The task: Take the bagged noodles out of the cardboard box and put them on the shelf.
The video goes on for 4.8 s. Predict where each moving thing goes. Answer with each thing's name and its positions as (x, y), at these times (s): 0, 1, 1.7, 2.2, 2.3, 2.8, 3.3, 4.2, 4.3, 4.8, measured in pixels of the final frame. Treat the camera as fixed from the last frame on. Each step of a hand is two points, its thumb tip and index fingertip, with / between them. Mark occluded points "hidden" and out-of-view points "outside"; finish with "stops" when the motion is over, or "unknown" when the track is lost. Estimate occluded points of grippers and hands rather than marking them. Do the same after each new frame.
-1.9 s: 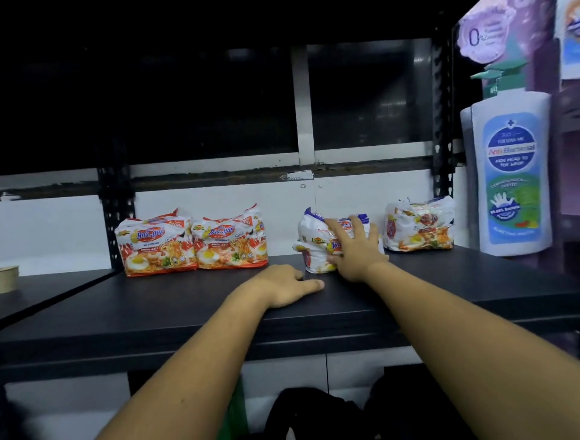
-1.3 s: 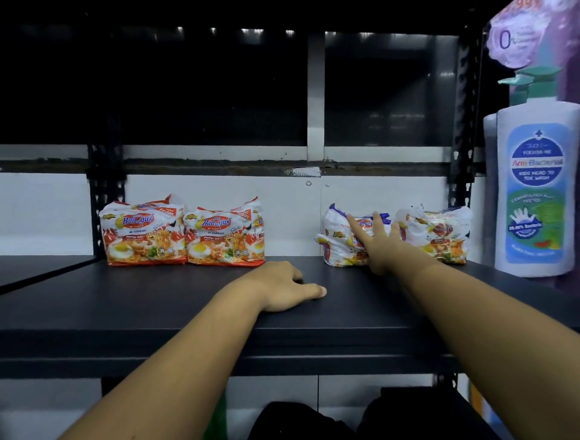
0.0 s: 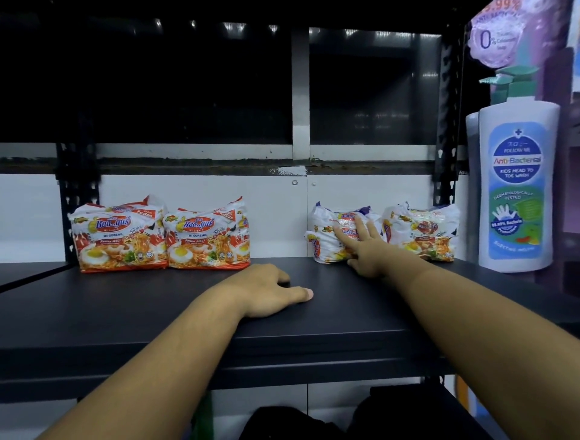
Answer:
left hand: (312, 288)/(289, 300) (312, 291)/(288, 305) (310, 304)/(304, 292) (291, 404)/(296, 339) outside/(297, 386) outside outside outside outside outside
right hand: (351, 259)/(335, 226) (333, 304)/(331, 286) (339, 306)/(334, 293) (331, 400)/(329, 330) outside/(316, 378) outside outside outside outside outside

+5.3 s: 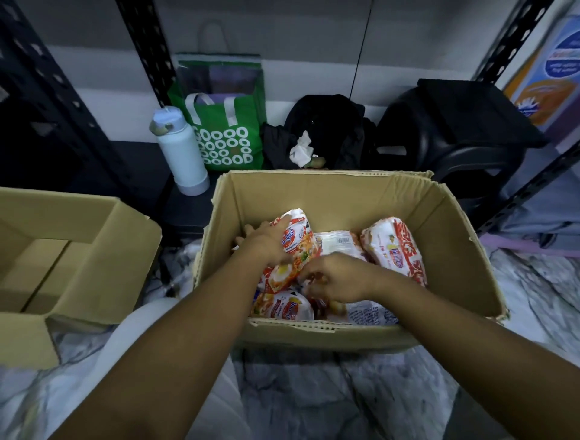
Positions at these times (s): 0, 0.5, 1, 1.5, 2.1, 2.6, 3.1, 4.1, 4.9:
white and red noodle pack: (285, 249) (277, 249) (271, 229) (295, 252) (295, 252) (278, 237) (281, 238) (284, 236) hidden
white and blue noodle pack: (284, 306) (277, 301) (336, 265) (368, 256) (362, 256) (360, 259) (356, 255) (353, 253) hidden
left hand: (295, 260)/(289, 212) (287, 248)/(293, 206) (279, 234)/(291, 187) (294, 255)/(307, 215) (293, 271)/(302, 216) (278, 255)/(308, 220) (304, 268)/(316, 224) (305, 254)/(309, 217) outside
right hand: (306, 290)/(302, 282) (290, 320)/(285, 289) (349, 243)/(350, 243) (398, 284)/(375, 274) (345, 242)/(366, 224) (354, 272)/(342, 223) (341, 275)/(332, 225) (343, 268)/(337, 227) outside

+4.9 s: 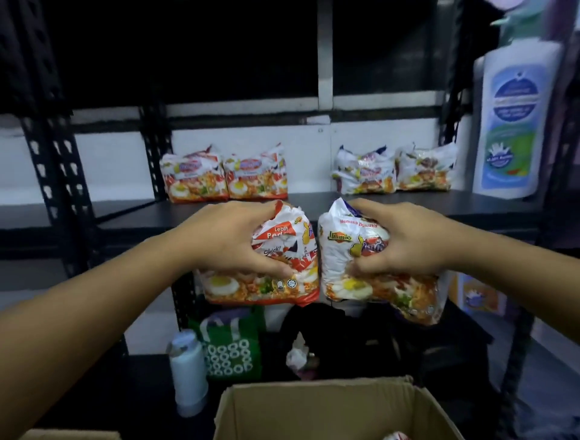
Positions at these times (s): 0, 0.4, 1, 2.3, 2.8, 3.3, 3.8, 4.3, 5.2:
white and red noodle pack: (260, 256) (239, 180) (251, 187) (190, 186) stops
white and blue noodle pack: (382, 261) (345, 178) (328, 181) (280, 180) (280, 180) (280, 180) (281, 180) (280, 180) (388, 179)
left hand: (293, 274)/(275, 231) (268, 189)/(263, 127) (278, 191)/(268, 138) (211, 205)/(197, 153) (214, 203)/(204, 153) (217, 200)/(203, 152) (241, 183)/(238, 174) (257, 206)/(258, 214) (365, 206)/(345, 222)
right hand: (348, 271)/(339, 202) (312, 188)/(316, 141) (300, 187)/(309, 148) (256, 198)/(262, 158) (256, 196)/(262, 157) (257, 195)/(262, 156) (259, 194)/(262, 155) (268, 194)/(263, 158) (375, 194)/(374, 155)

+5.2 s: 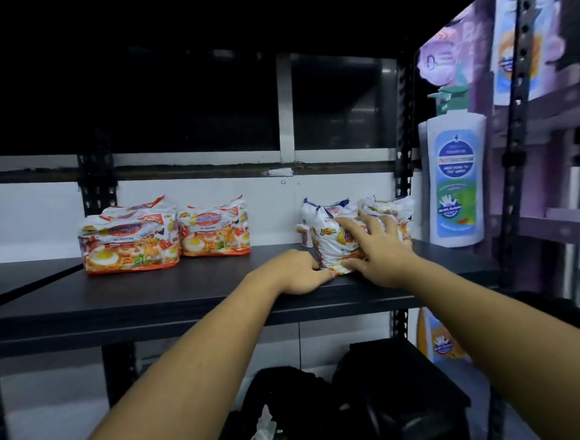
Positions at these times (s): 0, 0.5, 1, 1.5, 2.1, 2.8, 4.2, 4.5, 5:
white and blue noodle pack: (355, 241) (390, 227) (387, 224) (391, 224) (397, 224) (398, 223) stops
left hand: (334, 271)/(313, 288) (350, 266)/(334, 258) (352, 266)/(336, 257) (351, 266)/(336, 258) (351, 266)/(336, 258) (351, 266)/(336, 258) (332, 303)/(329, 289) (320, 423)/(316, 380) outside
right hand: (343, 257)/(339, 216) (380, 244)/(377, 210) (382, 242)/(378, 208) (388, 239)/(383, 206) (399, 239)/(391, 209) (390, 237)/(384, 204) (362, 280)/(354, 276) outside/(341, 399) outside

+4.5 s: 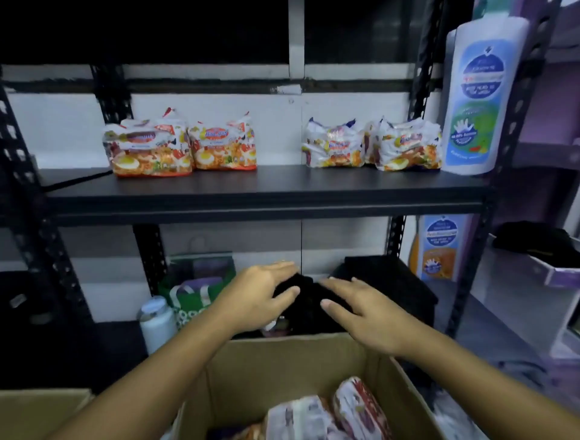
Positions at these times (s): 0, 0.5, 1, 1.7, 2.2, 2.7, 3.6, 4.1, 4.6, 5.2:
white and red noodle pack: (297, 417) (297, 417) (297, 417) (304, 425) (300, 422) (274, 435) outside outside outside (251, 367)
white and blue noodle pack: hidden outside outside outside outside outside outside outside outside (321, 396)
left hand: (297, 286)/(299, 261) (290, 424)/(284, 409) outside/(274, 427) outside/(296, 414) (263, 427)/(270, 426) (246, 420)/(247, 429) outside/(285, 394) outside/(290, 393) outside/(295, 398) (267, 380)/(287, 319)
right hand: (323, 300)/(316, 274) (333, 424)/(329, 412) outside/(315, 439) outside outside outside outside/(297, 429) outside/(297, 434) outside/(297, 431) (338, 390)/(318, 338)

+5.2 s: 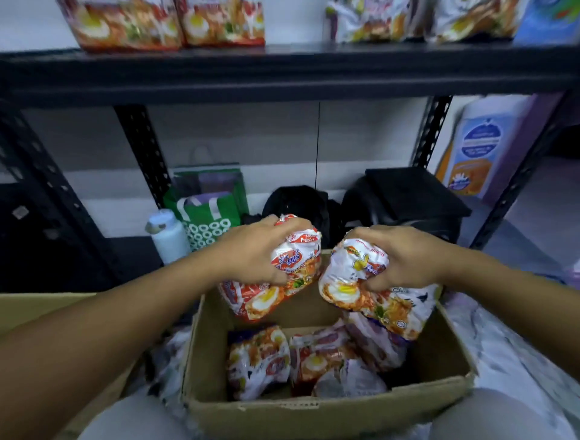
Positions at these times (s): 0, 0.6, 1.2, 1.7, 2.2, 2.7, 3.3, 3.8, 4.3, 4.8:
white and red noodle pack: (272, 268) outside outside outside outside outside outside outside outside outside
white and blue noodle pack: (378, 286) (436, 29) outside outside outside outside outside outside outside outside
left hand: (288, 281)/(310, 221) (248, 35)/outside outside outside (290, 6)/outside (277, 27)/outside (258, 33)/outside (257, 36)/outside (261, 29)/outside (317, 36)/(308, 50)
right hand: (366, 290)/(344, 241) (411, 37)/outside outside (351, 1)/outside (365, 13)/outside (322, 31)/outside (320, 34)/outside (320, 33)/outside (321, 30)/outside (335, 28)/outside

